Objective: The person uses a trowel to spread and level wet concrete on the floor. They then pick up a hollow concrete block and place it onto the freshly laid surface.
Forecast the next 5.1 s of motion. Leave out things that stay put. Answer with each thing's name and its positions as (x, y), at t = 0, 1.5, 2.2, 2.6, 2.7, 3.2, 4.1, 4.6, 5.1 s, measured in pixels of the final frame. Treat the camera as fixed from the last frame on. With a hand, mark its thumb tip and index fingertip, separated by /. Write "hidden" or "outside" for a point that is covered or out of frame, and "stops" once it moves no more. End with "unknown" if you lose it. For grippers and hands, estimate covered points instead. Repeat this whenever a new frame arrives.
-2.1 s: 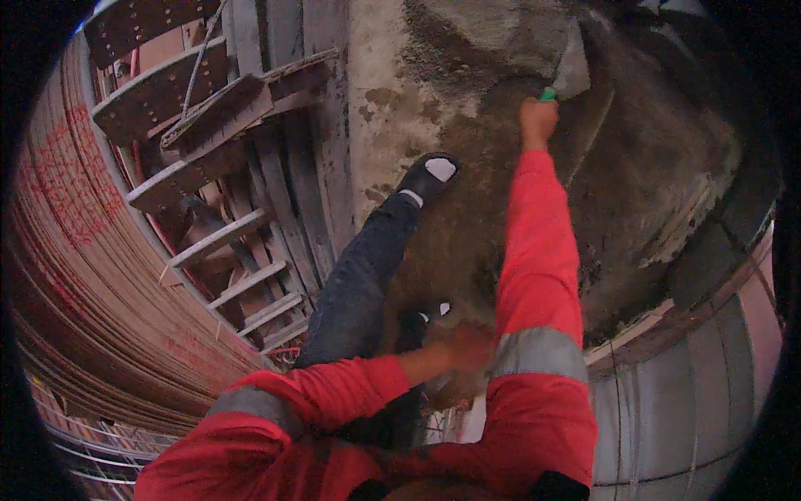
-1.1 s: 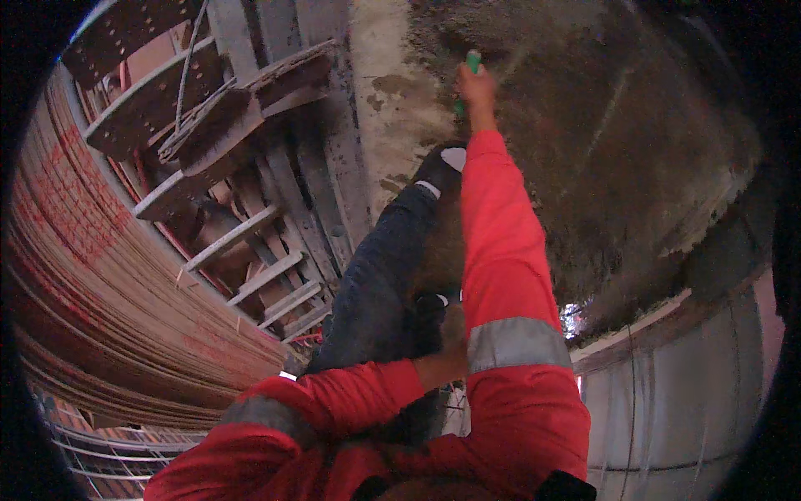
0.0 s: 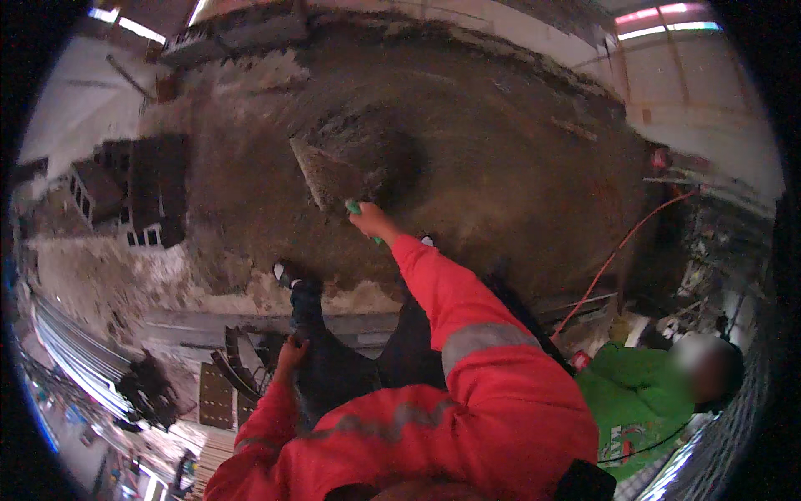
green-handled metal trowel: (338, 188) (544, 119) (605, 120) (607, 116) (601, 111) (618, 106) (615, 102) (599, 95) (615, 101)
left hand: (307, 341)/(298, 336) (455, 178)/(440, 174) (567, 127)/(564, 110) (595, 101)/(589, 93) (598, 94)/(591, 87) (610, 81)/(603, 77) (612, 83)/(604, 78) (606, 86)/(597, 81) (607, 99)/(598, 92)
right hand: (355, 216)/(360, 218) (533, 135)/(531, 140) (596, 127)/(593, 131) (597, 116)/(597, 119) (593, 113)/(593, 115) (614, 105)/(613, 106) (613, 103)/(612, 103) (595, 94)/(596, 95) (612, 101)/(612, 102)

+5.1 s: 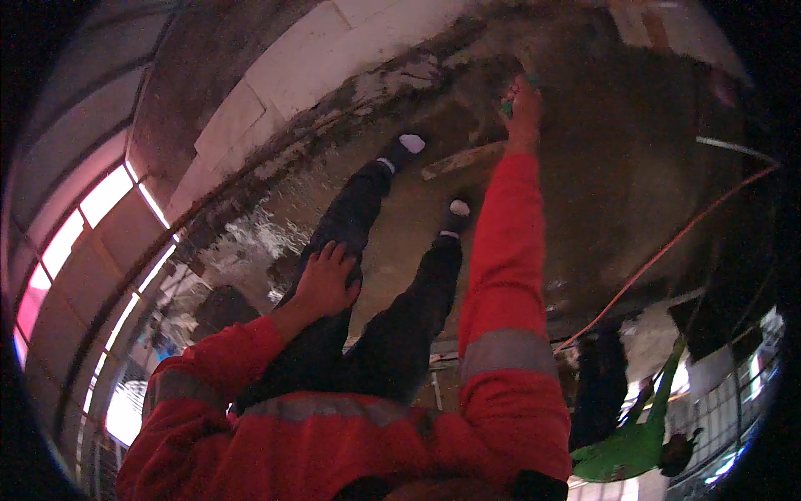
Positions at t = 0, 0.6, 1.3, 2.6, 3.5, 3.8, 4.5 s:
green-handled metal trowel: (528, 75) (432, 101) (341, 166) (232, 198) (219, 235) (202, 232) (257, 228)
left hand: (357, 283)/(353, 258) (382, 337)/(371, 320) (348, 346)/(342, 337) (315, 340)/(317, 332) (288, 337)/(292, 331) (285, 340)/(290, 334) (297, 342)/(300, 335)
right hand: (520, 81)/(518, 89) (421, 121)/(421, 129) (336, 177)/(334, 182) (239, 200)/(244, 200) (224, 234)/(226, 235) (206, 230)/(207, 232) (260, 232)/(264, 231)

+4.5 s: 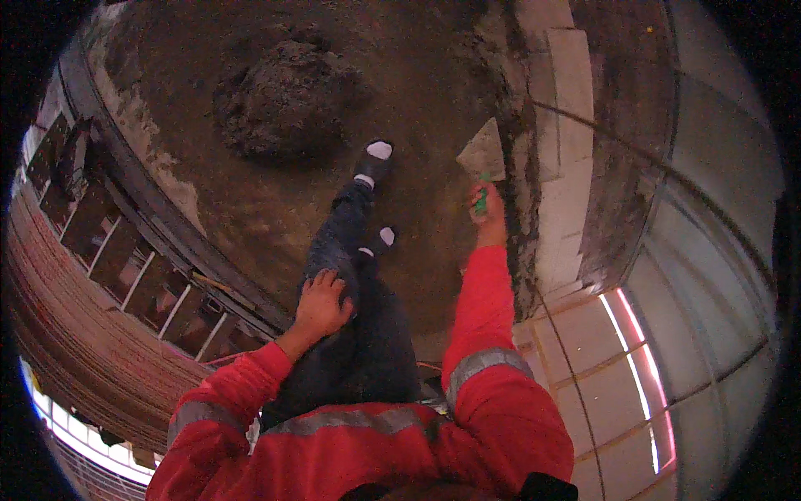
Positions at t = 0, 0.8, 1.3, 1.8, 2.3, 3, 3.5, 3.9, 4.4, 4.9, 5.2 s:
green-handled metal trowel: (483, 163) (524, 279) (513, 248) (468, 168) (436, 183) (207, 58) (184, 13) (207, 78) (243, 60) (237, 50) (237, 50)
left hand: (348, 302)/(341, 285) (345, 322)/(342, 308) (353, 334)/(348, 320) (289, 329)/(279, 319) (223, 314)/(216, 304) (96, 275)/(100, 272) (64, 238)/(71, 233) unknown
right hand: (483, 180)/(479, 179) (515, 278)/(511, 278) (496, 262)/(503, 262) (449, 190)/(458, 188) (414, 207)/(429, 202) (205, 88)/(212, 97) (177, 27)/(174, 34) (198, 80)/(198, 82) (248, 50)/(256, 59) unknown

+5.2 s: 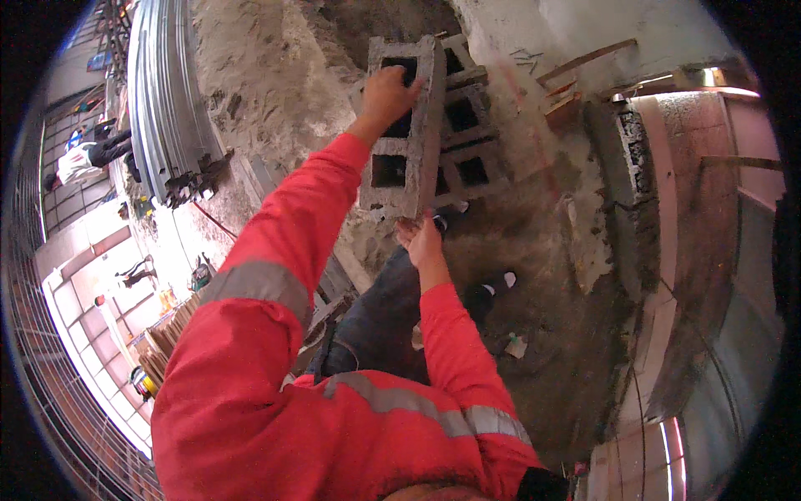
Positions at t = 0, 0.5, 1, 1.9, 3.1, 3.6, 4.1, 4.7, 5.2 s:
gray three-hole concrete block: (403, 125) (389, 134) (416, 156) (425, 135) (406, 148) (406, 148) (429, 156) (429, 173) (523, 286)
left hand: (418, 85)/(399, 79) (382, 89)/(377, 86) (360, 135)/(373, 133) (327, 105)/(350, 108) (326, 280)/(324, 278) (349, 233)/(381, 253) (345, 139)/(340, 129) (336, 148)/(334, 136) (452, 250)/(442, 230)
right hand: (427, 211)/(412, 211) (431, 194)/(420, 204) (472, 189)/(485, 196) (521, 193)/(510, 177) (525, 374)/(527, 378) (512, 361)/(507, 359) (448, 180)/(474, 182) (472, 193)/(485, 190) (546, 332)/(547, 329)

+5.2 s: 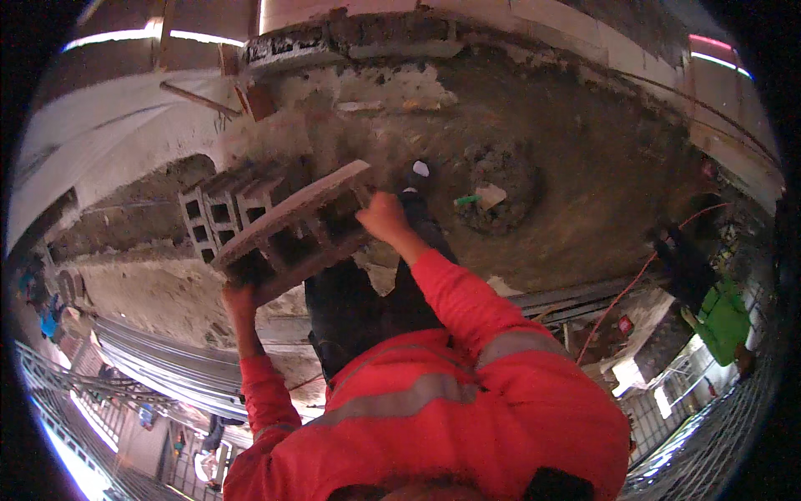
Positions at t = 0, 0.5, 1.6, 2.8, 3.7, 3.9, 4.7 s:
gray three-hole concrete block: (298, 232) (421, 132) (525, 62) (511, 53) stops
left hand: (251, 281)/(243, 279) (340, 146)/(328, 137) (488, 57)/(477, 52) (477, 52)/(463, 48) (478, 51)/(466, 51) (469, 56)/(458, 53) (469, 57)/(456, 54)
right hand: (359, 214)/(370, 206) (494, 151)/(505, 157) (567, 87)/(572, 92) (551, 72)/(554, 74) (551, 68)/(554, 68) stops

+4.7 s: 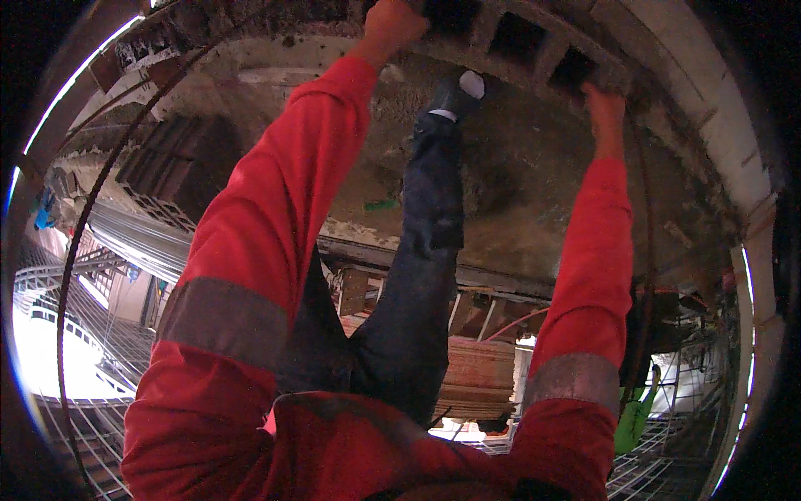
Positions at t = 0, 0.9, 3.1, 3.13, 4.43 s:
left hand: (419, 22)/(398, 11) (415, 18)/(396, 8) (429, 12)/(402, 1) (426, 12)/(399, 1) (354, 46)/(336, 49)
right hand: (582, 84)/(594, 82) (575, 81)/(590, 78) (585, 74)/(602, 79) (583, 72)/(601, 76) (562, 95)/(567, 97)

